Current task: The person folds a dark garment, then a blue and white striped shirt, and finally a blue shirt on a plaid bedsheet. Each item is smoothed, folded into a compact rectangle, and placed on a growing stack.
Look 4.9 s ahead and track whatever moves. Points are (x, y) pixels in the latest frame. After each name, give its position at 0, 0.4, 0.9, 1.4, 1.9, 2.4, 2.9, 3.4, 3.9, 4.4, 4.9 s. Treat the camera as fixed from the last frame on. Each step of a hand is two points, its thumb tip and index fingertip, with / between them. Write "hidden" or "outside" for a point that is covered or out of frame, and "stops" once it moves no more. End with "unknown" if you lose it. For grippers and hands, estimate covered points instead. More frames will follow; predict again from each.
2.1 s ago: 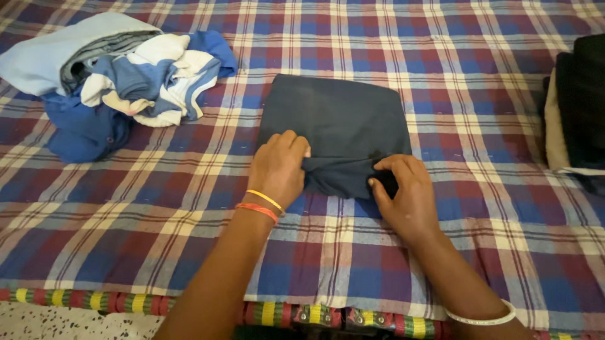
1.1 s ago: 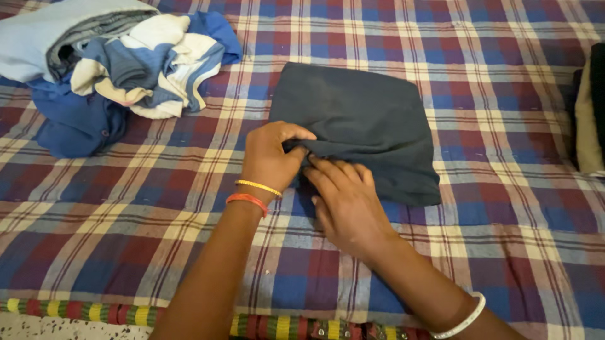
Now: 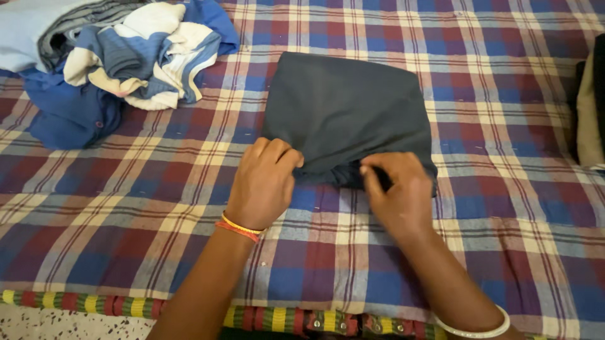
dark navy folded garment: (348, 121) (347, 122) (343, 120) (340, 125) (340, 122) (342, 126) (344, 124) (342, 124) (344, 133) stops
left hand: (287, 173)/(299, 162) (308, 138)/(305, 132) (323, 153)/(313, 122) (314, 151)/(301, 119) (327, 175)/(304, 119) (327, 183)/(274, 118) (333, 125)/(290, 92) (326, 117)/(302, 81) (325, 82)/(306, 56) (328, 80)/(302, 54) (338, 145)/(311, 107)
right hand: (366, 168)/(368, 162) (411, 160)/(417, 153) (412, 170)/(420, 164) (411, 180)/(419, 173) (422, 170)/(418, 163) (357, 135)/(385, 106) (357, 138)/(385, 111) (360, 128)/(385, 103) (366, 95)/(392, 70) (370, 98)/(399, 74) (377, 134)/(403, 111)

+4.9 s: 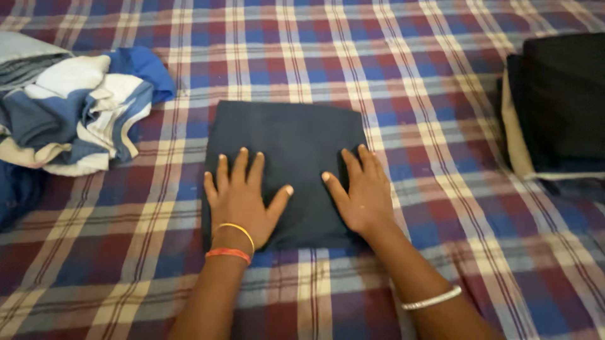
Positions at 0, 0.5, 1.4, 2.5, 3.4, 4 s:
dark navy folded garment: (291, 172) (298, 189) outside outside outside outside
left hand: (288, 190)/(256, 153) (232, 200)/(208, 197) (488, 111)/(459, 97) (603, 82)/(569, 69) outside outside/(602, 92)
right hand: (327, 173)/(350, 147) (337, 191)/(358, 179) outside outside outside outside

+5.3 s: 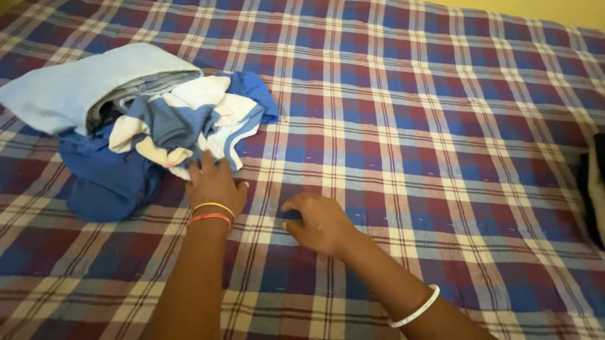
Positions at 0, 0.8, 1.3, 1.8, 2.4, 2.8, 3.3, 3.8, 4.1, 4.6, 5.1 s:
blue and white striped shirt: (187, 125) (356, 222) (463, 241) (517, 200) (506, 228) (471, 231) (447, 222) (468, 216) (457, 207) (432, 219) (441, 61)
left hand: (243, 184)/(224, 162) (505, 237)/(498, 224) (407, 223)/(403, 215) (280, 164)/(267, 162) (434, 239)/(436, 188) (388, 257)/(384, 220) (410, 217)/(416, 187) (344, 215)/(336, 202) (313, 149)/(302, 147) (310, 187)/(306, 183) unknown
right hand: (285, 226)/(286, 210) (441, 204)/(419, 181) (566, 207)/(510, 196) outside outside outside (475, 251)/(484, 229) outside outside (588, 242)/(563, 250) outside

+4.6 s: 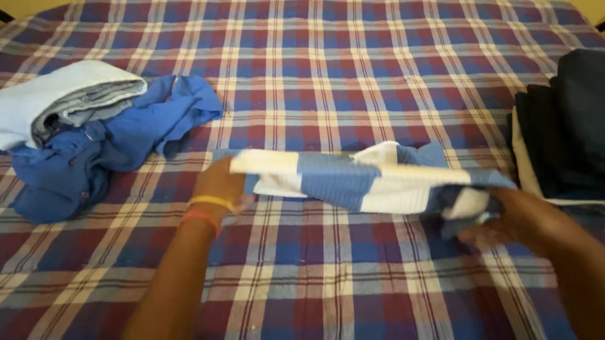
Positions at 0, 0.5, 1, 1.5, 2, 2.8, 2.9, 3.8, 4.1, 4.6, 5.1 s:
blue and white striped shirt: (359, 181) (357, 38) (340, 137) (340, 152) (343, 161) (339, 164) (338, 165) (337, 167) (334, 164) (333, 146) (323, 145)
right hand: (490, 181)/(478, 193) (497, 70)/(496, 65) (478, 201)/(463, 179) (486, 220)/(478, 203) (471, 211)/(480, 197) (409, 177)/(435, 156) (404, 176)/(431, 154) (437, 149)/(462, 134) (441, 148)/(453, 145) (416, 93)/(424, 75) (409, 77)/(416, 73)

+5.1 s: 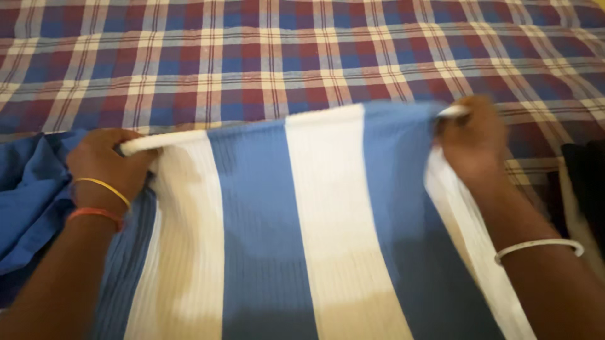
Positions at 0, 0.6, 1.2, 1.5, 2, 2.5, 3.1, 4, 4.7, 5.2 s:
blue and white striped shirt: (302, 236) (319, 237) (322, 266) (325, 267) (331, 269) (331, 308) (336, 320) outside outside outside
left hand: (159, 148)/(150, 145) (296, 201)/(282, 164) (305, 251)/(277, 213) (151, 277)/(97, 247) outside/(159, 296) outside outside outside outside outside
right hand: (436, 124)/(444, 116) (361, 217)/(374, 174) (373, 258)/(392, 214) (454, 254)/(490, 224) (440, 309)/(480, 264) outside/(377, 334) outside outside outside outside

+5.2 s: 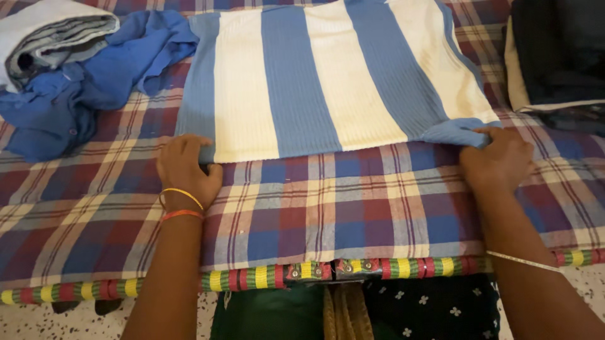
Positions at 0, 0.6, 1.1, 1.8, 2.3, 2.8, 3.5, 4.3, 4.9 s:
blue and white striped shirt: (323, 80) (318, 79) (321, 79) (321, 75) (321, 86) (318, 67) (313, 66) (319, 71) (309, 71)
left hand: (209, 163)/(208, 145) (191, 165)/(193, 148) (185, 162)/(188, 147) (176, 162)/(180, 154) (160, 158)/(162, 154) (174, 96)/(176, 91) (271, 109)/(264, 85) (308, 113)/(291, 89) (326, 124)/(315, 98)
right hand: (473, 151)/(475, 134) (473, 139)/(489, 128) (483, 141)/(482, 128) (506, 146)/(503, 130) (528, 147)/(523, 140) (473, 66)/(473, 54) (391, 83)/(392, 51) (356, 121)/(365, 93) (415, 96)/(415, 90)

